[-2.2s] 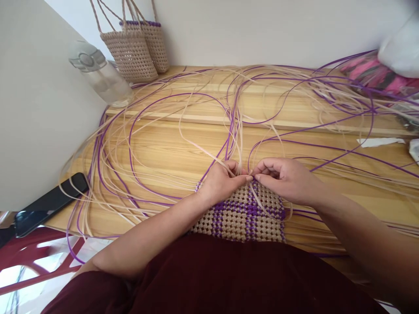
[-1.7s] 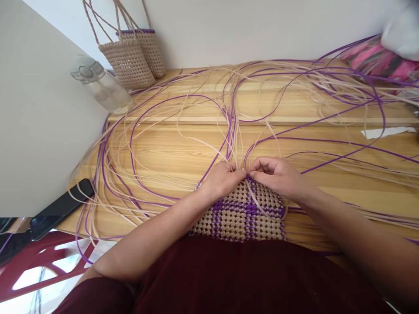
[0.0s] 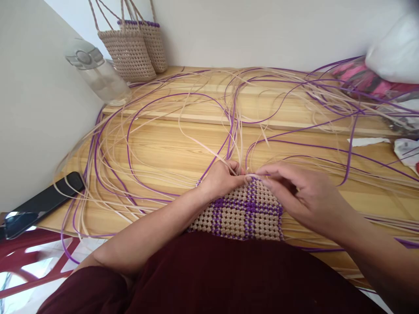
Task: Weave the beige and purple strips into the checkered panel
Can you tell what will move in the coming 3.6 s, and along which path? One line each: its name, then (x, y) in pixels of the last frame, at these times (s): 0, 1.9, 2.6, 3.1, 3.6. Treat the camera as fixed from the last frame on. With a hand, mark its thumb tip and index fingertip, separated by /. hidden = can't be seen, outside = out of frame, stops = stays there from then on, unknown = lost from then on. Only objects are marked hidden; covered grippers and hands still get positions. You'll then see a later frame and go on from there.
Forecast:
long purple plastic strip: (288, 142) (270, 168) (279, 140) stops
long beige plastic strip: (257, 177) (262, 169) (253, 148) (242, 150) (242, 150)
right hand: (266, 187)/(256, 182) (276, 170)/(270, 173) (251, 172)/(247, 170) (252, 170)/(242, 167) (253, 172)/(243, 167)

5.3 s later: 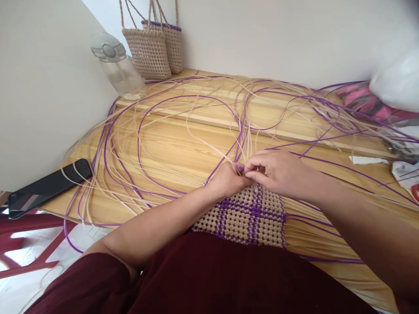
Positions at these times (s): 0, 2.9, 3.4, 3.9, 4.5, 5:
long purple plastic strip: (241, 168) (166, 135) (194, 137) (221, 139) (199, 112) (212, 89)
long beige plastic strip: (200, 140) hidden (195, 146) (194, 145) (197, 150) (199, 150)

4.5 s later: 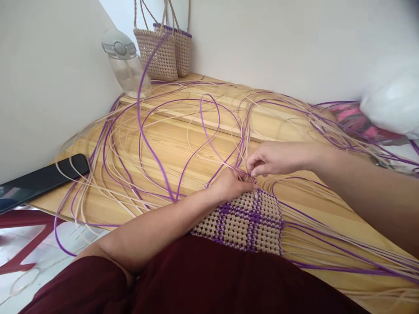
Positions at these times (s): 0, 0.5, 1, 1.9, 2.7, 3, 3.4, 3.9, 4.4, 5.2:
long purple plastic strip: (204, 118) (221, 97) (316, 179) (310, 172) (302, 158) (289, 149) (290, 157) (291, 147) (290, 140) (280, 135)
long beige plastic strip: (200, 154) (202, 155) (205, 150) (205, 148) (205, 147) (206, 147) stops
left hand: (260, 188)/(252, 190) (261, 188)/(260, 181) (262, 184)/(256, 183) (259, 185)/(256, 185) (256, 188)/(249, 191) (258, 188)/(253, 190) (261, 190)/(256, 191) (260, 192)/(256, 193) (262, 192)/(257, 194) (262, 188)/(253, 192)

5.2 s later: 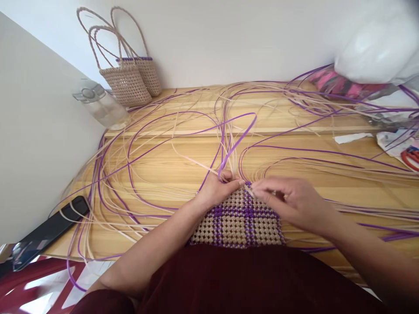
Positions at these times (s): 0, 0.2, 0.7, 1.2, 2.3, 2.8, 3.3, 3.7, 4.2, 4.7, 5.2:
long purple plastic strip: (250, 125) (250, 124) (246, 127) (232, 121) hidden hidden hidden (236, 148) (267, 157) (264, 158) (262, 142)
long beige plastic strip: (187, 159) (187, 159) (188, 158) (184, 157) hidden hidden hidden (237, 152) (273, 150) (268, 151) (258, 151)
long beige plastic strip: (249, 190) (251, 191) (233, 156) (231, 150) hidden hidden hidden hidden hidden hidden hidden
left hand: (247, 182)/(242, 187) (247, 182)/(242, 187) (247, 181)/(242, 187) (244, 176)/(238, 187) (239, 203)/(228, 166) (235, 201)/(227, 191) (228, 204)/(230, 186) (225, 208)/(230, 186) (223, 211)/(234, 196) (241, 193)/(232, 193) (243, 192)/(238, 191)
right hand: (255, 194)/(252, 196) (242, 175)/(241, 178) (224, 136)/(228, 138) (228, 168)/(228, 171) unknown

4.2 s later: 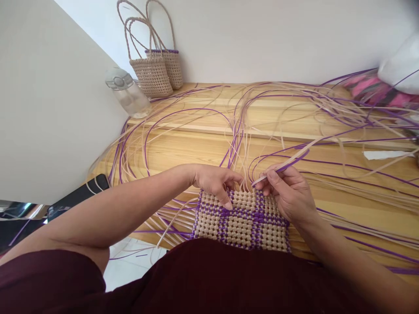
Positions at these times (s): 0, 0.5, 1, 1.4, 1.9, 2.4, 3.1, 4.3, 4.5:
long purple plastic strip: (291, 163) (285, 163) (293, 146) (305, 143) stops
long beige plastic strip: (295, 157) (287, 158) (276, 156) (261, 172) (279, 167) (255, 211) stops
left hand: (232, 210)/(245, 198) (252, 196)/(243, 194) (254, 195)/(249, 193) stops
right hand: (265, 173)/(264, 174) (263, 169)/(264, 175) (254, 171)/(262, 176) (269, 170)/(260, 164) (251, 197)/(243, 192) unknown

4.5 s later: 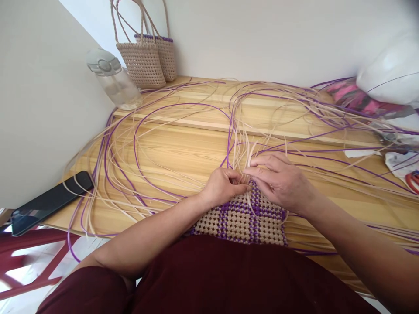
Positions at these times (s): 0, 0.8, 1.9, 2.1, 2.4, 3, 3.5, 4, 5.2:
long beige plastic strip: (252, 208) (250, 209) (244, 203) (247, 203) (250, 204) (254, 209) (251, 208) (261, 186) (261, 188)
left hand: (253, 188)/(247, 188) (250, 189)/(244, 190) (252, 179)/(242, 183) (252, 178)/(242, 185) (253, 178)/(243, 184) (255, 184)/(241, 188) stops
right hand: (256, 176)/(247, 171) (251, 190)/(257, 199) (255, 186)/(256, 190) (256, 186)/(254, 186) (257, 188)/(257, 189) (257, 185)/(252, 186) (262, 189)/(260, 189) (279, 202)/(266, 195) (269, 193)/(266, 193)

